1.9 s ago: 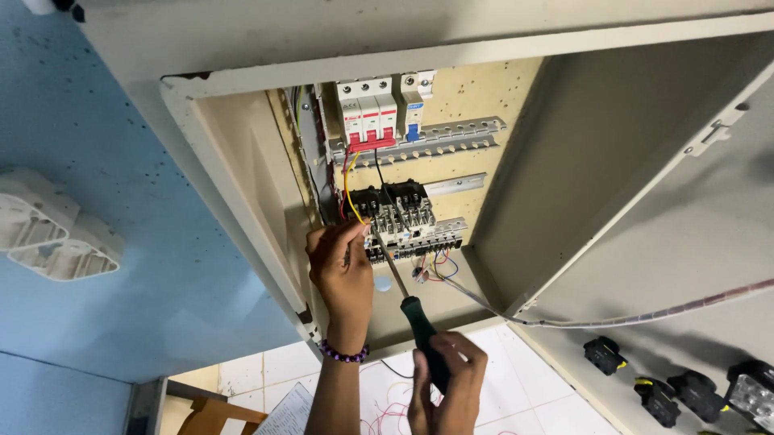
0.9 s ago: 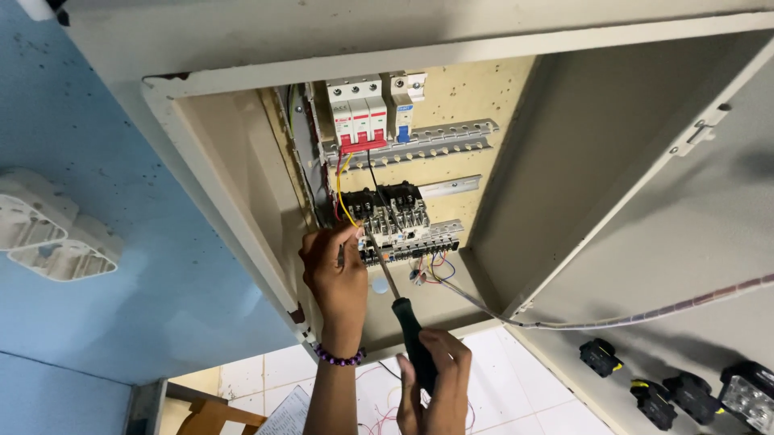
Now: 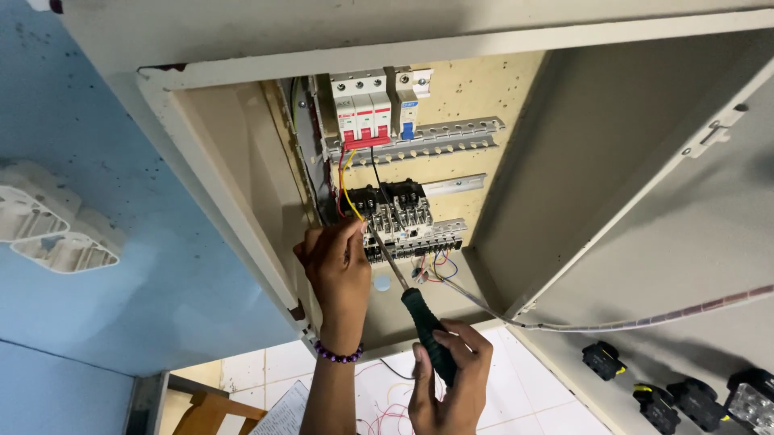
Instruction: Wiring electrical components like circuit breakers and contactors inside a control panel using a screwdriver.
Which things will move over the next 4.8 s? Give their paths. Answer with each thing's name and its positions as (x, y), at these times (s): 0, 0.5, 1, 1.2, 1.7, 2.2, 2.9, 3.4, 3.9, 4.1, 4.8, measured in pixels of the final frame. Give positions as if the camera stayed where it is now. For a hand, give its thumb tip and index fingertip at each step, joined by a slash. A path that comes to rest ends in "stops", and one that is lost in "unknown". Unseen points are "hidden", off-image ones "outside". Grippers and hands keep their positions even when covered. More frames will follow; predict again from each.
green-handled screwdriver: (412, 298) (414, 295) (402, 305) (408, 302) (406, 308) (392, 314) (394, 311) (396, 311) (389, 311) (401, 304) (384, 310)
left hand: (359, 229)/(362, 224) (364, 224)/(365, 219) (371, 224)/(370, 215) (372, 223)/(371, 212) (382, 312)/(402, 289) (383, 318)/(408, 311) (387, 316)/(406, 314) (378, 303)/(405, 304) (342, 234)/(391, 241) (344, 235)/(378, 236) (344, 235)/(383, 236)
right hand: (420, 351)/(439, 333) (425, 348)/(426, 341) (408, 365)/(423, 340) (404, 358)/(436, 332) (418, 347)/(426, 343) (405, 339)/(400, 356) (388, 355)/(410, 328) (397, 338)/(398, 340) (391, 324)/(387, 339) (416, 318)/(383, 312) (386, 317)/(365, 319)

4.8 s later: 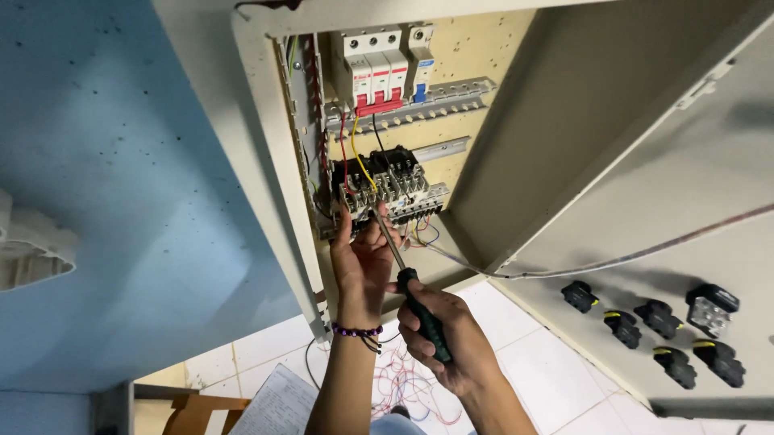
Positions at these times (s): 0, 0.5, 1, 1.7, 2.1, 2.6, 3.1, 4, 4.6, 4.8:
green-handled screwdriver: (408, 278) (413, 280) (506, 340) (489, 312) (465, 307) (475, 220) (445, 204) (435, 209) (414, 251) (466, 236)
left hand: (345, 209)/(383, 206) (343, 213)/(380, 207) (417, 216)/(396, 192) (405, 188)/(399, 174) (382, 186)/(382, 175) (416, 190)/(409, 181) (411, 190)/(401, 182) (418, 190)/(408, 180) (410, 193)/(406, 190) (407, 193)/(407, 187)
right hand: (412, 285)/(387, 289) (424, 281)/(393, 286) (511, 355)/(480, 348) (496, 324)/(469, 322) (465, 322)/(444, 320) (445, 225)/(431, 223) (421, 211)/(409, 212) (409, 217)/(399, 220) (415, 231)/(417, 223) (423, 226)/(422, 236)

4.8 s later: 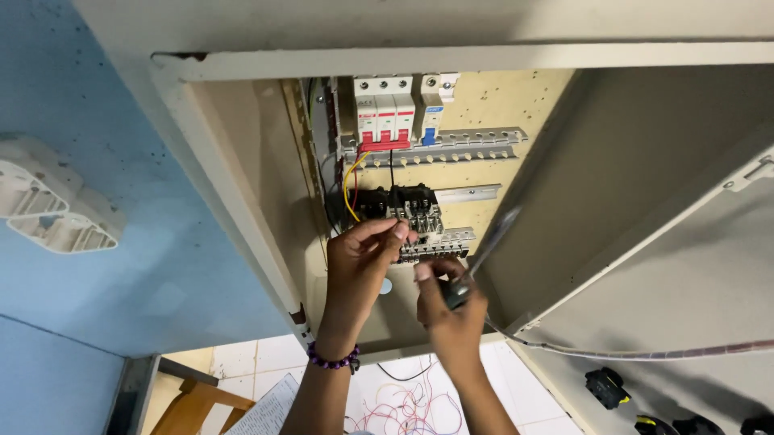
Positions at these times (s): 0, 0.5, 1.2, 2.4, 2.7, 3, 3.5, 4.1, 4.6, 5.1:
green-handled screwdriver: (463, 284) (446, 255) (411, 298) (448, 291) (445, 262) (448, 259) (446, 302) (429, 350) (422, 325) (423, 320)
short black wire: (392, 181) (394, 182) (396, 184) (389, 185) (392, 184) (391, 183) (393, 182) (376, 178) stops
left hand: (404, 230)/(409, 223) (411, 227)/(408, 219) (411, 229)/(406, 221) (395, 234)/(401, 229) (403, 231)/(400, 223) (401, 231)/(397, 224) (397, 233)/(395, 221) (380, 219)/(378, 209) stops
right hand: (420, 266)/(418, 276) (421, 255)/(412, 258) (412, 265)/(412, 266) (411, 271)/(411, 265) (417, 256)/(398, 260) (406, 260)/(404, 259) (410, 296)/(409, 307) (437, 386)/(430, 349) (428, 361)/(434, 324) (426, 356)/(433, 326)

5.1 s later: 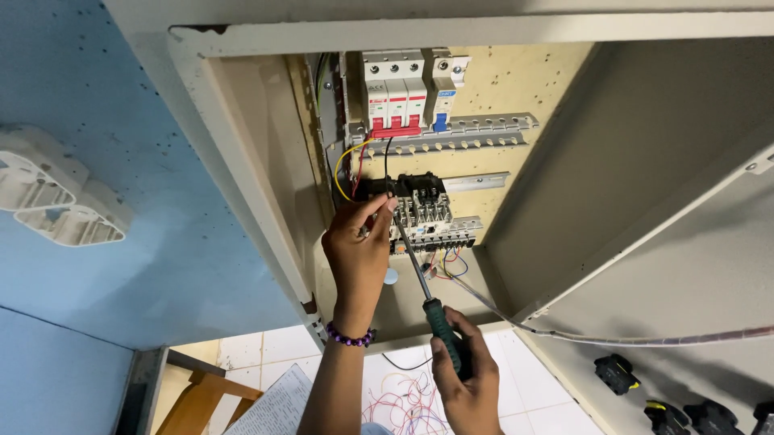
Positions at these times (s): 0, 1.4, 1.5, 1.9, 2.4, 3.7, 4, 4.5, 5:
right hand: (436, 344)/(443, 315) (452, 354)/(480, 339) (450, 354)/(473, 343) (448, 352)/(471, 340) (431, 356)/(442, 347) (431, 353)/(439, 351) (430, 352)/(439, 351) (432, 351)/(438, 352) (437, 350)/(458, 348)

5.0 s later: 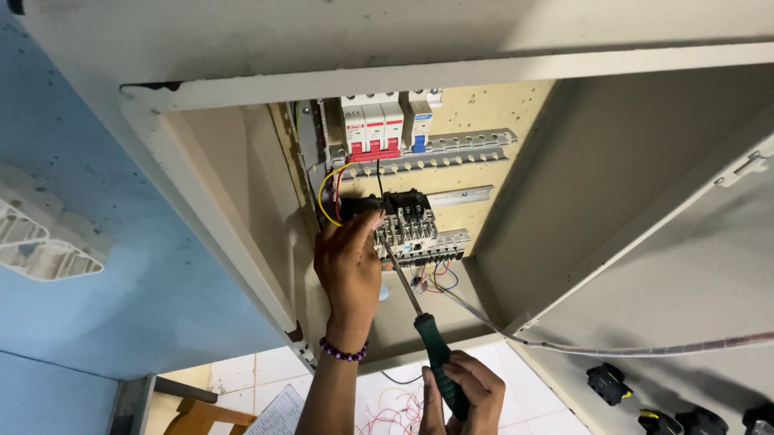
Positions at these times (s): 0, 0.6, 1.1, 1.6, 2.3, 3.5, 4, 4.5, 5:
green-handled screwdriver: (424, 323) (430, 321) (432, 319) (432, 319) (416, 325) (414, 327) (410, 326) (408, 328) (405, 330)
left hand: (369, 231)/(379, 213) (369, 234)/(381, 216) (373, 233)/(380, 217) (375, 229)/(380, 219) (377, 231)/(383, 219) (408, 329)/(432, 324) (404, 330)/(423, 333) (398, 329)/(415, 330) (396, 330)/(420, 323)
right hand: (427, 370)/(447, 367) (442, 372)/(461, 364) (445, 370)/(461, 361) (444, 368)/(461, 360) (419, 385)/(440, 372) (436, 352)/(421, 406) (410, 372)/(420, 371) (401, 373)/(416, 364) (410, 356)/(403, 377)

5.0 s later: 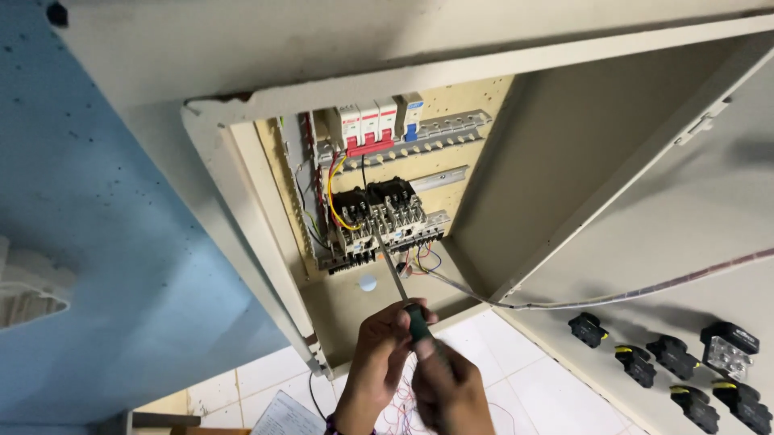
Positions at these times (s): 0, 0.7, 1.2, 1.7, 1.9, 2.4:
green-handled screwdriver: (412, 313) (420, 308) (426, 303) (413, 309) (413, 313) (417, 319)
left hand: (405, 314)/(425, 304) (336, 237)/(390, 233) (336, 234)/(384, 243) (336, 234)/(389, 239) (334, 237)/(380, 257) (336, 241)/(389, 237)
right hand: (423, 337)/(417, 358) (444, 323)/(408, 333) (444, 311)/(413, 315) (422, 314)/(417, 345) (424, 316)/(414, 343) (438, 328)/(401, 327)

